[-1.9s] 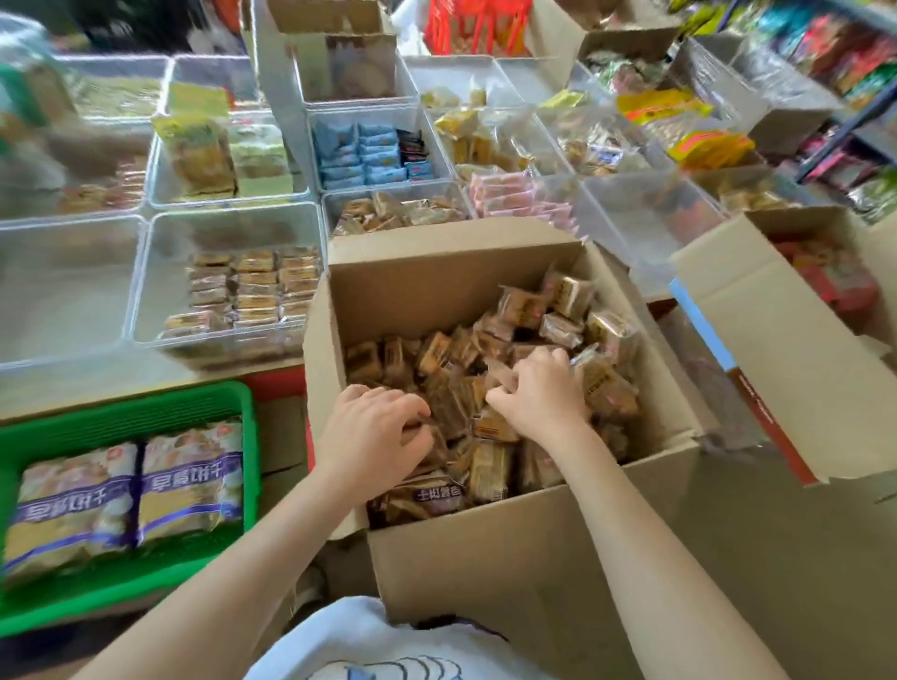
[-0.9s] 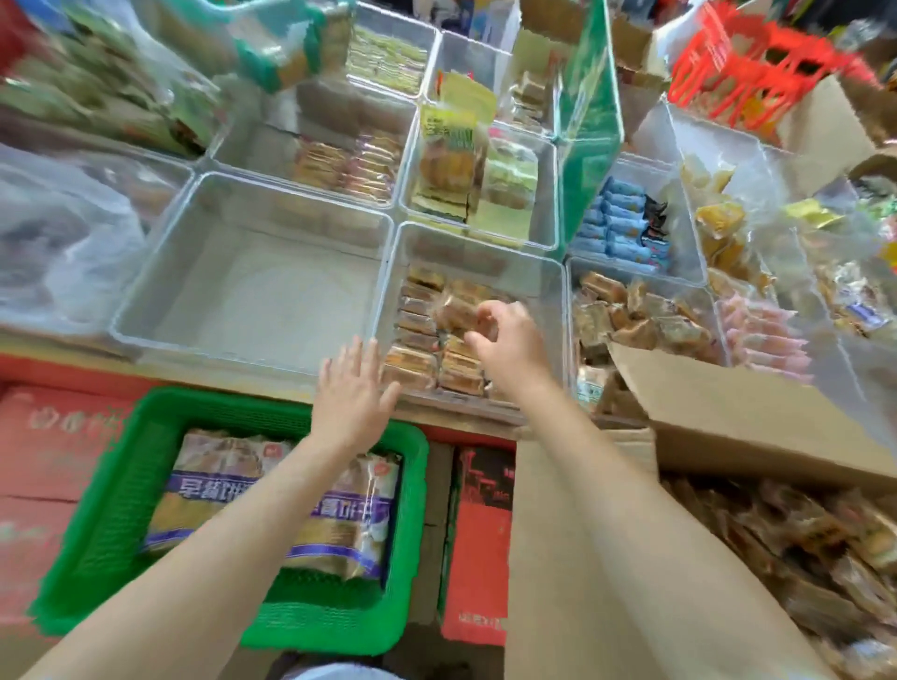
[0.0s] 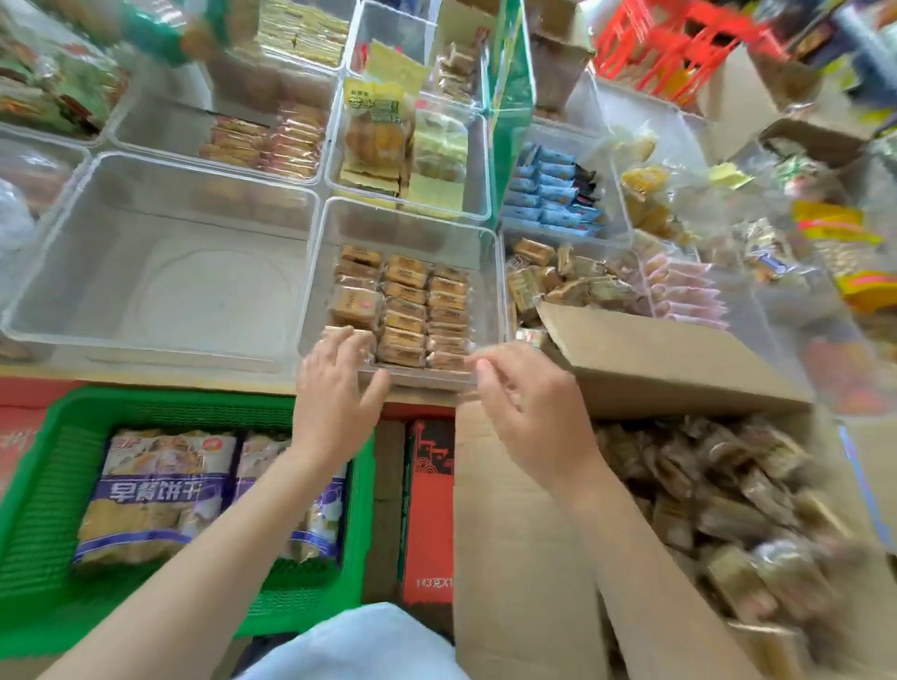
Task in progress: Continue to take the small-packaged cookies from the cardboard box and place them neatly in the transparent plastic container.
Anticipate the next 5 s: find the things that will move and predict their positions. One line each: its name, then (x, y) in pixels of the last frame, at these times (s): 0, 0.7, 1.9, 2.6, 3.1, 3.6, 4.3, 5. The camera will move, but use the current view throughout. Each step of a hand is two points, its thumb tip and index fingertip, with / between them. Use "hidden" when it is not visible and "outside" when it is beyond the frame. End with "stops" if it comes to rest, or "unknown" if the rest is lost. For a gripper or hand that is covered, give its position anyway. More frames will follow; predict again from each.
small wrapped brown cookie pack: hidden hidden (432, 339) (362, 296) (358, 292) (358, 303) stops
left hand: (384, 368)/(364, 333) (616, 511)/(598, 433) (428, 336)/(417, 314) (340, 336)/(338, 323) (337, 338)/(333, 324) (339, 337)/(330, 294) (608, 515)/(614, 450) (696, 479)/(656, 438)
right hand: (486, 359)/(470, 362) (686, 492)/(671, 440) (448, 351)/(445, 331) (353, 304)/(375, 278) (375, 299)/(364, 276) (356, 333)/(356, 304) (646, 490)/(624, 461) (737, 430)/(699, 420)

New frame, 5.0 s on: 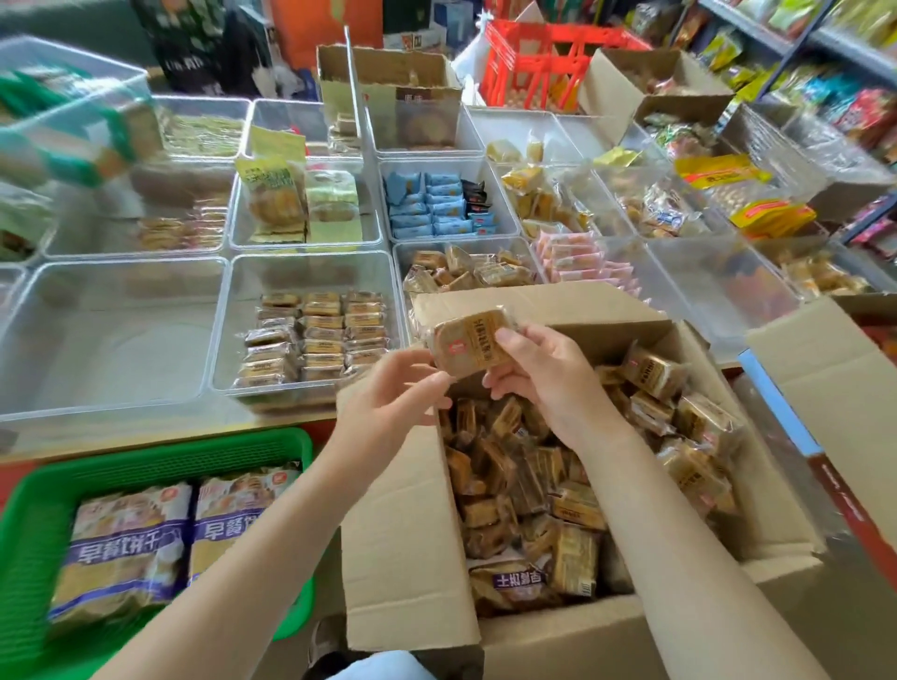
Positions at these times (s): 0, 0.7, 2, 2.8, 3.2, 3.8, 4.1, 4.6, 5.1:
small wrapped brown cookie pack: (471, 342) (286, 298) (264, 324) stops
small wrapped brown cookie pack: hidden hidden hidden (399, 348) (267, 308) (257, 314) (265, 310) stops
left hand: (449, 370)/(440, 355) (263, 353)/(228, 320) (457, 416)/(416, 361) (377, 338)/(380, 330) (243, 321)/(235, 295) (243, 352)/(213, 316) (232, 358)/(227, 344) (458, 437)/(418, 375) (440, 439)/(419, 381)
right hand: (498, 330)/(482, 334) (299, 305)/(296, 286) (497, 367)/(486, 374) (402, 334)/(399, 317) (272, 302)/(278, 293) (255, 316)/(260, 305) (284, 325)/(285, 325) (511, 399)/(504, 400) (455, 432)/(451, 404)

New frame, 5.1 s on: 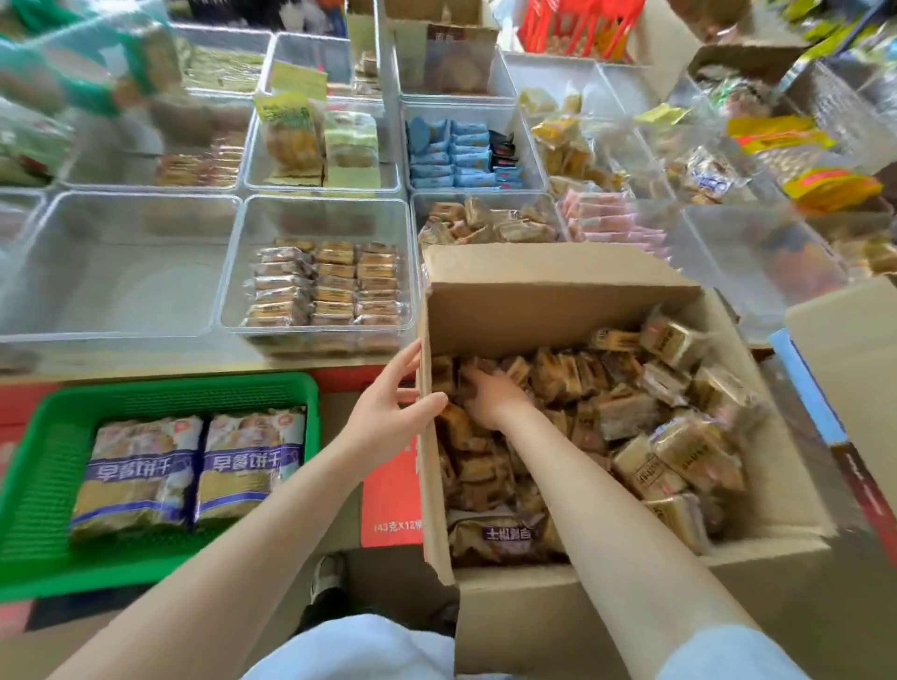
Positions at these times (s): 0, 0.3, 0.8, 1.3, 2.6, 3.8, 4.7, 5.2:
small wrapped brown cookie pack: hidden hidden (476, 317) (284, 253) (277, 242) stops
small wrapped brown cookie pack: hidden hidden hidden hidden hidden (491, 309) (286, 203) (275, 240)
left hand: (442, 391)/(425, 332) (442, 391)/(423, 334) (449, 379)/(416, 297) (240, 253)/(234, 219) (268, 303)/(264, 285) (450, 395)/(429, 367) (264, 277)/(238, 243) (260, 276)/(231, 246)
right hand: (460, 390)/(459, 363) (454, 390)/(462, 367) (481, 313)/(474, 270) (285, 265)/(271, 233) (291, 209)/(291, 229) (504, 317)/(486, 319) (300, 207)/(297, 192) (271, 231)/(281, 231)

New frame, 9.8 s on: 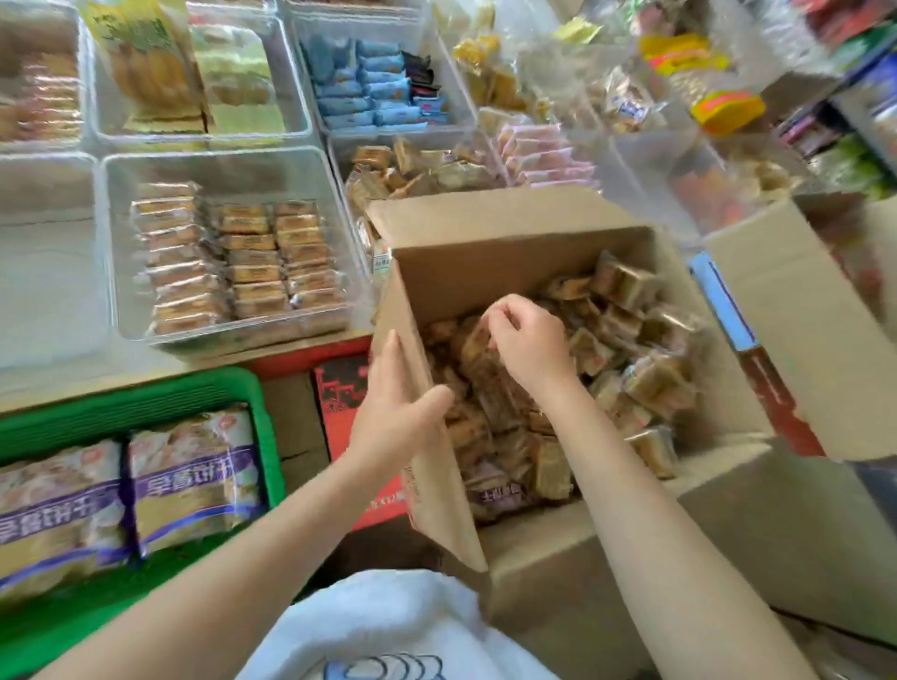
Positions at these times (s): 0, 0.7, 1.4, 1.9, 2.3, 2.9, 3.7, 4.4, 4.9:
small wrapped brown cookie pack: hidden (437, 397) (252, 258) (248, 307) (252, 310) (258, 315) stops
small wrapped brown cookie pack: hidden hidden hidden hidden hidden hidden (395, 247) (266, 302) (253, 297)
left hand: (453, 387)/(397, 325) (445, 394)/(404, 325) (196, 359)/(142, 297) (199, 375)/(155, 305) (260, 327)/(241, 297) (424, 349)/(392, 260) (360, 205)/(395, 218) (227, 347)/(190, 302) (223, 352)/(200, 306)
right hand: (495, 310)/(484, 326) (434, 396)/(444, 396) (261, 266)/(249, 253) (223, 309)/(239, 323) (348, 214)/(344, 246) (459, 348)/(470, 313) (399, 192)/(372, 219) (252, 302)/(254, 284) (239, 313)/(246, 280)

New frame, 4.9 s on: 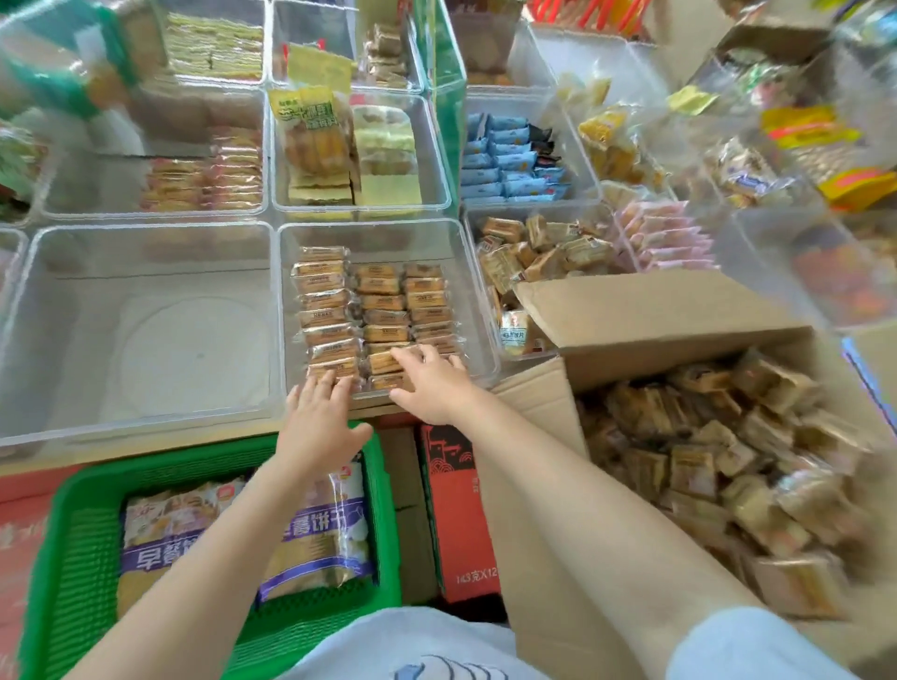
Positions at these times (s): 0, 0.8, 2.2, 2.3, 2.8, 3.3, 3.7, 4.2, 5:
small wrapped brown cookie pack: hidden hidden (403, 308) (400, 328) (392, 344) (392, 336) stops
left hand: (370, 417)/(351, 368) (625, 453)/(613, 468) (351, 375)/(337, 351) (352, 376)/(337, 352) (350, 377)/(334, 352) (402, 385)/(399, 362) (692, 492)/(690, 455) (674, 480)/(658, 448) (456, 334)/(458, 363)
right hand: (393, 383)/(395, 348) (633, 494)/(621, 457) (429, 312)/(410, 300) (423, 329)/(402, 319) (379, 354)/(394, 332) (468, 321)/(457, 329) (656, 460)/(650, 459) (637, 471)/(631, 468) (466, 370)/(459, 361)

